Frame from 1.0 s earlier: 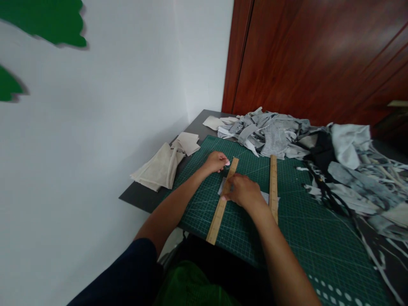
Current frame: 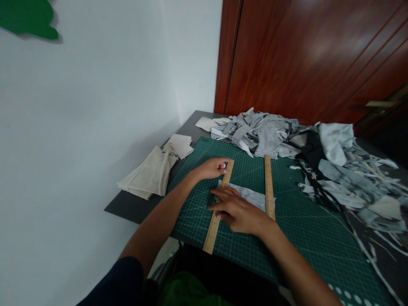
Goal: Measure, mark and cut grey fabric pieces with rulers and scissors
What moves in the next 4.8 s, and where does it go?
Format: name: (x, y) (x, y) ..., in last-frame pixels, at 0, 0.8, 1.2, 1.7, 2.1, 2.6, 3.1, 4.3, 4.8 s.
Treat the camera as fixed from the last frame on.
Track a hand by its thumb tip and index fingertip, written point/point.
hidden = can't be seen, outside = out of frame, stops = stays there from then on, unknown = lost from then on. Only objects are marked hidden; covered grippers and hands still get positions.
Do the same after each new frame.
wooden ruler: (219, 205) (228, 202) (228, 200) (259, 164) (276, 175) (265, 169) (262, 166) (272, 164) (272, 167)
wooden ruler: (270, 192) (270, 192) (270, 192) (270, 192) (270, 192) (277, 189) (277, 181) (282, 178) (280, 182)
grey rectangular fabric piece: (248, 196) (248, 196) (248, 196) (248, 196) (248, 196) (251, 199) (246, 197) (248, 174) (237, 157)
left hand: (226, 172)/(232, 168) (233, 171)/(224, 177) (230, 180)/(226, 180) (212, 137)/(221, 153) (236, 174)/(233, 168) (243, 204)/(244, 193) (241, 191)/(246, 185) (245, 164)/(246, 169) (235, 154)/(233, 152)
right hand: (220, 217)/(208, 211) (230, 190)/(222, 192) (242, 189)/(232, 187) (258, 168)/(254, 167) (260, 174)/(274, 177) (262, 174)/(260, 171) (258, 168)/(256, 163) (264, 162)/(258, 165) (314, 193)/(311, 182)

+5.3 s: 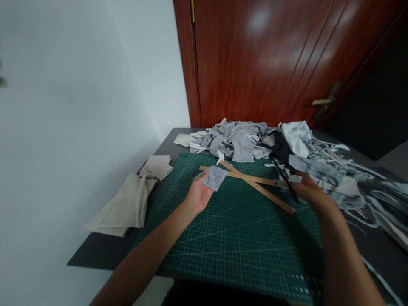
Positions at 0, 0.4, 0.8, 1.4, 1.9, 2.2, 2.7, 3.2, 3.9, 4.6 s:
grey rectangular fabric piece: (214, 177) (213, 175) (204, 169) (199, 171) (203, 175) (201, 172) stops
black scissors: (285, 178) (272, 176) (239, 177) (217, 196) (220, 193) (217, 198) stops
left hand: (210, 171)/(211, 170) (211, 169)/(212, 169) (199, 165)/(206, 166) (207, 170)/(205, 172) (209, 168)/(209, 184) (201, 170)/(210, 181) (200, 173)/(210, 185) (200, 173)/(208, 190) stops
right hand: (280, 179)/(285, 171) (269, 164)/(269, 170) (233, 194)/(235, 178) (220, 214)/(213, 201) (220, 209)/(214, 198) (217, 215)/(211, 201) (212, 219)/(208, 205) stops

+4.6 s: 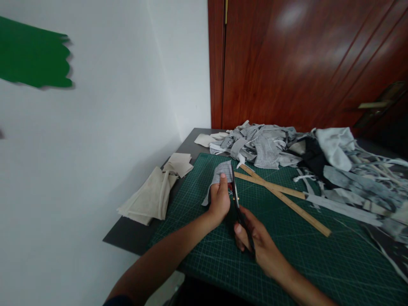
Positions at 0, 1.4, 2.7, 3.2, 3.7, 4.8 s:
left hand: (224, 173)/(228, 193) (223, 174)/(229, 189) (219, 170)/(227, 172) (216, 164)/(222, 169) (226, 172)/(228, 175) (229, 177)/(232, 177)
right hand: (235, 223)/(228, 208) (234, 225)/(228, 207) (233, 223)/(226, 207) (234, 222)/(228, 206) (242, 215)/(234, 206) (240, 214)/(235, 208)

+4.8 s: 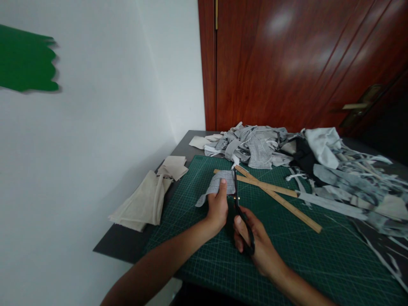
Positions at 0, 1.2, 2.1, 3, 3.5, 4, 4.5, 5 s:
grey rectangular fabric piece: (219, 182) (219, 182) (218, 182) (231, 201) (241, 216) (242, 202) (233, 200) (242, 191)
black scissors: (237, 202) (237, 202) (236, 202) (245, 197) (259, 185) (271, 179) (269, 180) (274, 179)
right hand: (235, 216)/(230, 210) (232, 218)/(228, 210) (232, 219)/(229, 209) (241, 210)/(238, 202) (259, 191)/(251, 189) (252, 200)/(261, 181) (249, 200)/(262, 182) (258, 189)/(267, 179)

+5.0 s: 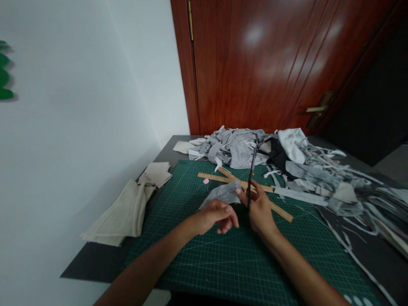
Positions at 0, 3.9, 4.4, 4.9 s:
grey rectangular fabric piece: (222, 193) (190, 181) hidden hidden
black scissors: (250, 178) (211, 207) stops
left hand: (233, 208)/(236, 226) (191, 175)/(200, 176) unknown
right hand: (236, 190)/(245, 179) (209, 229)/(209, 213) stops

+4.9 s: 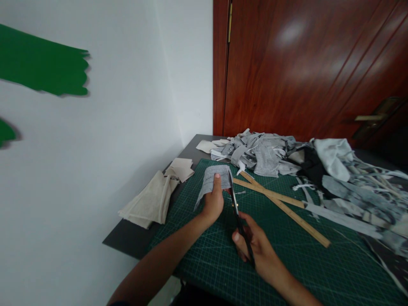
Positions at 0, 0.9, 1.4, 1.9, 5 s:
black scissors: (236, 209) (236, 209) (237, 207) (242, 204) (243, 204)
right hand: (232, 231)/(230, 216) (231, 230)/(229, 215) (239, 227)/(234, 216) (246, 221)/(239, 212) (239, 221)/(236, 213)

